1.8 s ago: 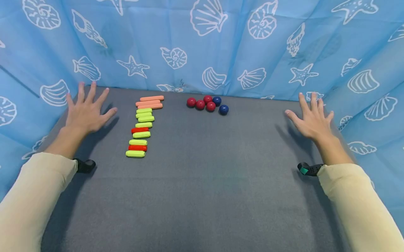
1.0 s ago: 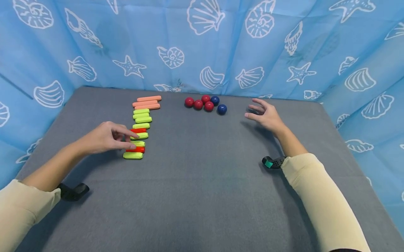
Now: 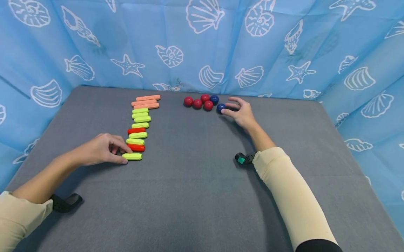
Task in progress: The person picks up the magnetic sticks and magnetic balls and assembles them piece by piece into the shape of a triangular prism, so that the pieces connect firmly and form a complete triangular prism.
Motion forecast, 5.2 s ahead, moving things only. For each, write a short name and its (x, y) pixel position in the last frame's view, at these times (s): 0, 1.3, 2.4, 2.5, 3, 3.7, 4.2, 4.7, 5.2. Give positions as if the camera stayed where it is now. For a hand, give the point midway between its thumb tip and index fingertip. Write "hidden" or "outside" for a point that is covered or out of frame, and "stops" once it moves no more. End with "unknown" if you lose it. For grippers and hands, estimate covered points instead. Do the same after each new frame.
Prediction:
short yellow magnetic stick: (132, 157) (205, 136) (210, 137) stops
blue magnetic ball: (221, 109) (227, 135) (224, 138) stops
red magnetic ball: (188, 102) (188, 102) (188, 102) (188, 102) (188, 102) (187, 102) (188, 123) (197, 135) (198, 132)
left hand: (134, 159) (206, 137) (196, 133) (195, 129) (191, 105) (192, 103) (191, 124) (201, 136) (203, 131)
right hand: (229, 104) (234, 131) (229, 135) stops

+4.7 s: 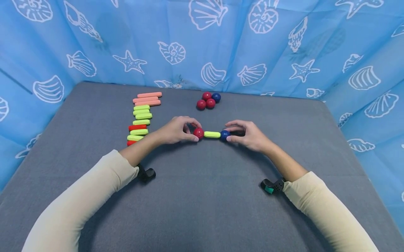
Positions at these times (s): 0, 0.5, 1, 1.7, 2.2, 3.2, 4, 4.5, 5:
red magnetic ball: (198, 133) (199, 130) (206, 122) (210, 121) stops
short red magnetic stick: (131, 143) (131, 143) (131, 143) (138, 145) (153, 143) (212, 140) stops
short yellow magnetic stick: (135, 138) (135, 138) (135, 138) (135, 138) (135, 138) (135, 138) (135, 138) (138, 138) (181, 128)
left hand: (203, 134) (205, 129) (181, 130) (138, 147) (153, 144) (210, 140) (136, 136) (138, 141) (181, 133)

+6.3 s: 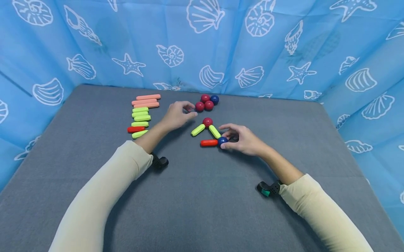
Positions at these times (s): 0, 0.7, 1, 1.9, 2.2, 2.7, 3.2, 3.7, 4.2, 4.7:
red magnetic ball: (199, 107) (200, 107) (195, 116) (188, 137) (187, 134) (192, 140) (195, 142) stops
left hand: (200, 112) (204, 107) (200, 116) (194, 137) (195, 136) (197, 141) (199, 140) (201, 132) (201, 135) (200, 140)

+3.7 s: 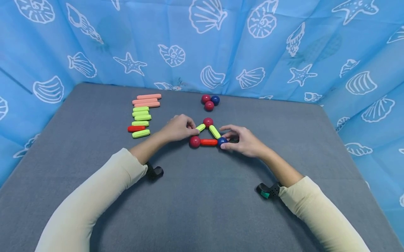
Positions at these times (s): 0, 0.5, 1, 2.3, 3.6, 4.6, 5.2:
short yellow magnetic stick: (141, 134) (141, 134) (141, 134) (142, 133) (194, 114) (209, 116) (209, 116)
left hand: (201, 132) (202, 135) (200, 140) (149, 136) (197, 119) (199, 117) (139, 127)

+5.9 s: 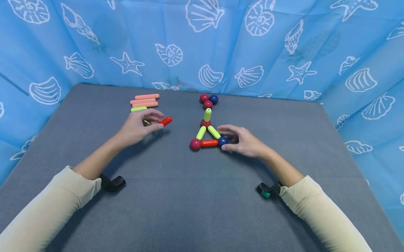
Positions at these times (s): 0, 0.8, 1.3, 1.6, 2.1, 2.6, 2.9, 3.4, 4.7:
short red magnetic stick: (165, 122) (196, 136) (197, 139) stops
left hand: (167, 122) (200, 137) (201, 141) (195, 127) (210, 106) (212, 105) (209, 107) (208, 103) (208, 96)

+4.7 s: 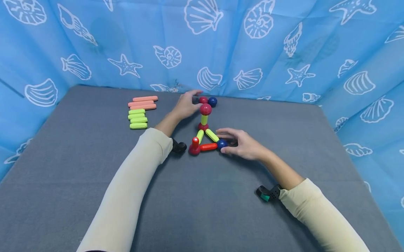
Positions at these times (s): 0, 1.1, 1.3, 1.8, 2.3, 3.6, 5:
red magnetic ball: (203, 100) (192, 95) (194, 109) (194, 134) (199, 133) stops
long peach magnetic stick: (143, 107) (143, 107) (143, 107) (143, 107) (143, 107) (144, 107) (176, 109)
left hand: (206, 98) (197, 93) (198, 105) (198, 130) (201, 132) (137, 105) (172, 86)

